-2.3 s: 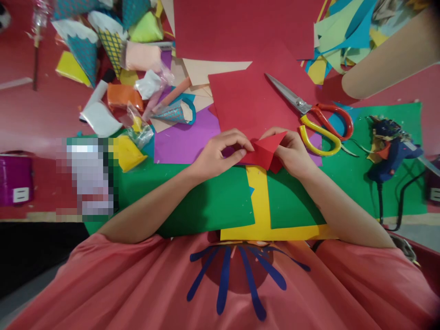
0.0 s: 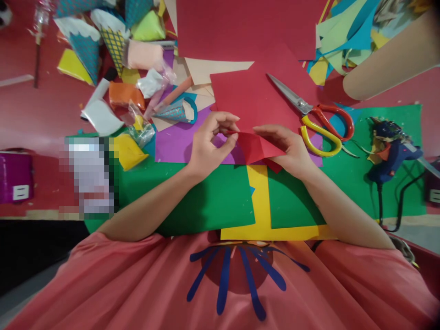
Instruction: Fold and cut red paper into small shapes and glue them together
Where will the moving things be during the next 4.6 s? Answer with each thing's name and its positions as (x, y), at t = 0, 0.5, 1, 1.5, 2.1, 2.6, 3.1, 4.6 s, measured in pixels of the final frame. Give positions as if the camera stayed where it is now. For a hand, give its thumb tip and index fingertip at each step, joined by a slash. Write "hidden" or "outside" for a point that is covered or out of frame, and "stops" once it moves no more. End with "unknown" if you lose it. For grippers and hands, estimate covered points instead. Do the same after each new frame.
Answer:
small folded red paper: (258, 147) (259, 145) (251, 157) (252, 157) (249, 148) (247, 145) (247, 137) (256, 158)
left hand: (240, 134)/(238, 120) (244, 143)/(243, 131) (242, 152)/(237, 158) (243, 154)/(239, 161) (243, 146)/(238, 153) (252, 138)/(238, 149) (249, 133)/(235, 144) (250, 177)/(254, 167)
right hand: (256, 154)/(251, 133) (273, 131)/(269, 150) (250, 151)/(264, 162) (251, 152)/(266, 160) (252, 154)/(245, 152) (251, 153)/(245, 149) (251, 155)/(246, 149) (261, 140)/(266, 125)

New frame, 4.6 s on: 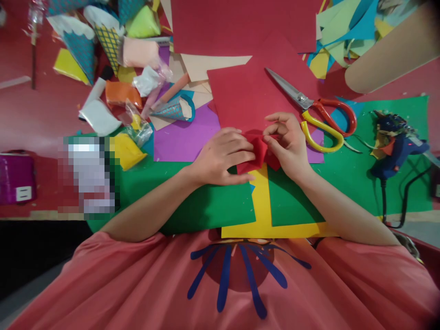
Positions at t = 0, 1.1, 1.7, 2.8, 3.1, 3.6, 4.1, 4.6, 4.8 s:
small folded red paper: (256, 155) (251, 166) (252, 165) (254, 158) (253, 158) (252, 156) (251, 156) (251, 155) (254, 152)
left hand: (250, 175)/(254, 164) (252, 154)/(253, 149) (249, 152)/(245, 152) (250, 145)/(245, 144) stops
right hand: (260, 137)/(265, 121) (253, 147)/(255, 131) (250, 148)/(254, 134) (252, 143)/(254, 143) (252, 144)/(255, 143) (253, 143)/(261, 144) (253, 147)/(249, 151) (253, 143)/(257, 145) (255, 141)/(258, 135)

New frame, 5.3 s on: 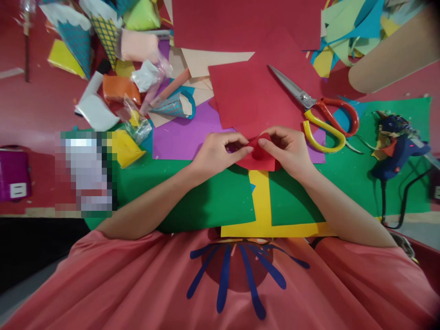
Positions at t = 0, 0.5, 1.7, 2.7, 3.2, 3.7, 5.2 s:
small folded red paper: (258, 156) (256, 155) (252, 166) (252, 162) (254, 151) (251, 151) (244, 156)
left hand: (253, 148)/(248, 151) (251, 146)/(247, 152) (248, 163)/(238, 169) (255, 154)/(239, 164) (253, 140)/(241, 155) (255, 137)/(239, 156) (253, 136)/(236, 150)
right hand: (257, 141)/(257, 144) (256, 140)/(257, 144) (248, 151)/(252, 156) (251, 146)/(257, 151) (263, 134)/(257, 138) (262, 140)/(258, 156) (249, 151)/(256, 158)

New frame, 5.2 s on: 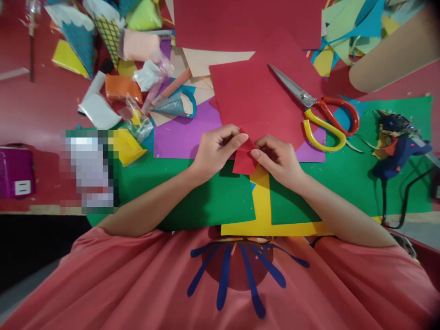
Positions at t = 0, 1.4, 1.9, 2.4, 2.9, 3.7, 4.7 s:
small folded red paper: (244, 155) (261, 141) (255, 140) (261, 138) (261, 137) (260, 134) (258, 133)
left hand: (253, 134)/(237, 149) (253, 134)/(245, 137) (252, 144)/(249, 148) (248, 145)/(249, 145) (245, 137)/(245, 139) stops
right hand: (249, 150)/(256, 157) (269, 128)/(266, 132) (261, 141)/(256, 145) (268, 142)/(264, 122) (278, 137)/(288, 88) (271, 135)/(281, 84) (266, 135)/(274, 91)

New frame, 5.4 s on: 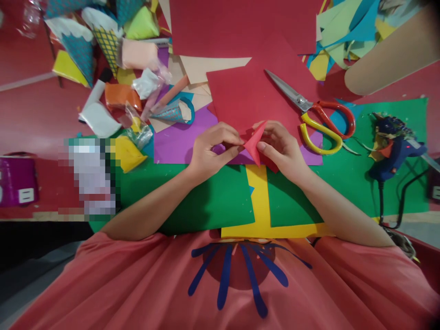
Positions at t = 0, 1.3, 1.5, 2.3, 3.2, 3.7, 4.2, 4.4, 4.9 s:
small folded red paper: (254, 143) (253, 141) (254, 142) (255, 151) (247, 136) (254, 145) stops
left hand: (245, 147)/(241, 149) (249, 141)/(246, 141) (250, 143)/(247, 143) (254, 149)/(250, 151) (243, 133)/(236, 139) (252, 143)/(244, 146) (251, 143)/(244, 141) stops
right hand: (256, 144)/(253, 130) (253, 147)/(255, 138) (252, 145)/(254, 142) (262, 136)/(258, 145) (249, 152)/(256, 132) (253, 147)/(257, 140) (256, 145)/(265, 142) (257, 145)/(266, 141) (260, 142)/(263, 141)

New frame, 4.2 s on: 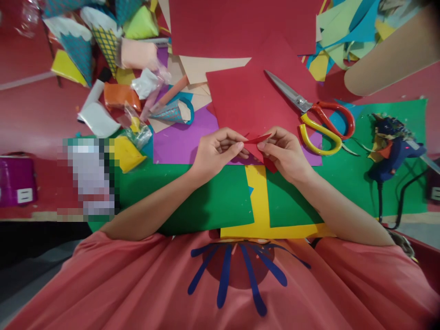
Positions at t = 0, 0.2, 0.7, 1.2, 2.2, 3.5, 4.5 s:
small folded red paper: (254, 145) (254, 145) (256, 144) (255, 142) (250, 139) (247, 150) (253, 145)
left hand: (251, 144)/(243, 142) (251, 144)/(244, 142) (249, 145)/(244, 142) (246, 150)/(243, 147) (250, 141)/(239, 152) (259, 154)/(238, 159) (255, 154)/(244, 153)
right hand: (255, 146)/(264, 143) (256, 145)/(266, 142) (259, 143)/(262, 142) (262, 146)/(264, 145) (245, 157)/(256, 144) (248, 154)/(257, 158) (251, 148)/(261, 156)

